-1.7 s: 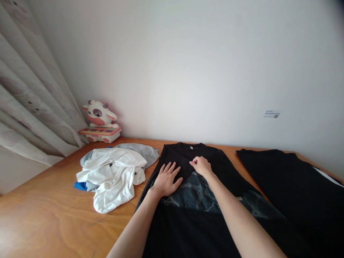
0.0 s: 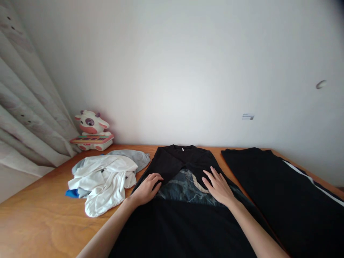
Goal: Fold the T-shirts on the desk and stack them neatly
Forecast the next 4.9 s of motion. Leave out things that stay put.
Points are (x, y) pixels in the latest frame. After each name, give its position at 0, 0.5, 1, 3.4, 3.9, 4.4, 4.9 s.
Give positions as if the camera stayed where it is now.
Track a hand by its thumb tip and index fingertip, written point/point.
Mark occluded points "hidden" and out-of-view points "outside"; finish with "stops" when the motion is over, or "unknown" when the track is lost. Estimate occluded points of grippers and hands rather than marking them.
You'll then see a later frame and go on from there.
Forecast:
black T-shirt with blue-grey print: (185, 199) (191, 206) (191, 191) (194, 215) (193, 222) (193, 231) (195, 225)
left hand: (160, 183)/(164, 181) (116, 255)/outside (132, 184)/(132, 181) (138, 197)/(138, 200) unknown

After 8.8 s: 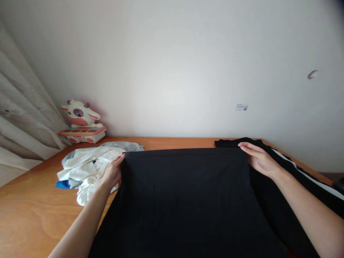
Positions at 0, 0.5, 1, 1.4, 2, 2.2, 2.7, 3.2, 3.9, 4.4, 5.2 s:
black T-shirt with blue-grey print: (185, 202) (182, 206) (183, 206) (181, 207) (181, 207) (181, 207) (178, 200) (187, 193) (291, 206) (288, 192) (288, 192)
right hand: (240, 147)/(237, 146) (215, 153)/(221, 157) (221, 161)/(221, 158) (183, 167)/(185, 166) (205, 168)/(209, 161) (205, 167)/(209, 161) (209, 170)/(213, 168) (230, 194)/(228, 194) outside (321, 197)/(317, 188) (199, 181)/(197, 171)

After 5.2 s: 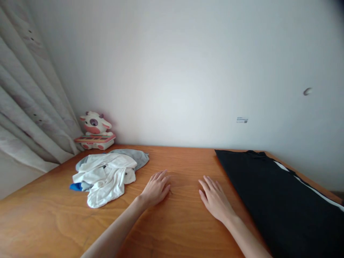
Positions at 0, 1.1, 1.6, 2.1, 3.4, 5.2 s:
white T-shirt with dark print: (106, 176) (106, 176) (107, 176) (151, 186) (178, 186) (179, 189)
left hand: (168, 186)/(171, 178) (123, 162)/(122, 159) (120, 164)/(122, 162) (179, 207)/(183, 197) (161, 188)/(158, 177) (151, 171)/(145, 163)
right hand: (201, 191)/(199, 181) (186, 189)/(186, 182) (186, 190)/(186, 182) (182, 189)/(182, 180) (200, 173)/(211, 166) (196, 177)/(201, 171)

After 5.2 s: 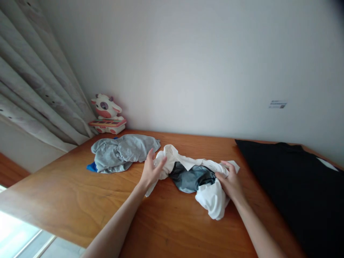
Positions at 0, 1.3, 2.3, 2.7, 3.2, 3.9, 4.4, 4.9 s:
white T-shirt with dark print: (192, 178) (197, 189) (193, 178) (189, 169) (194, 174) (193, 170) (187, 184) (189, 198)
left hand: (163, 158)/(156, 149) (194, 200)/(187, 191) (182, 178)/(177, 179) (164, 154)/(167, 156) (187, 192)/(185, 169) (158, 152)/(162, 162) (173, 176)/(174, 161) (173, 168)/(172, 160)
right hand: (215, 168)/(220, 162) (202, 174)/(208, 169) (206, 180)/(206, 172) (211, 171)/(210, 167) (214, 172)/(217, 161) (228, 180)/(228, 180) (216, 177)/(214, 166) (209, 176)/(211, 170)

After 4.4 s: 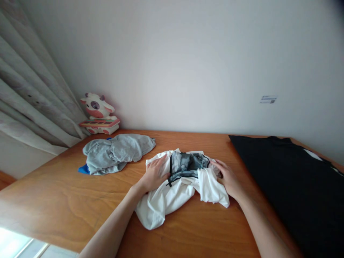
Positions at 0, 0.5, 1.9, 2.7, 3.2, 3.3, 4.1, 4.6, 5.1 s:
white T-shirt with dark print: (183, 181) (185, 195) (189, 190) (186, 197) (186, 200) (186, 199) (187, 194) (186, 193) (188, 196)
left hand: (168, 174)/(169, 158) (168, 166)/(167, 158) (152, 159)/(157, 154) (164, 177)/(169, 168) (167, 175)/(172, 171) (167, 176)/(170, 168) (143, 149)/(146, 152) (137, 152)/(139, 161) (153, 162)/(146, 176)
right hand: (210, 172)/(209, 162) (204, 172)/(206, 166) (244, 159)/(244, 156) (208, 173)/(209, 172) (198, 178)/(197, 178) (203, 173)/(203, 175) (224, 161)/(225, 159) (228, 158)/(230, 161) (235, 163)/(238, 172)

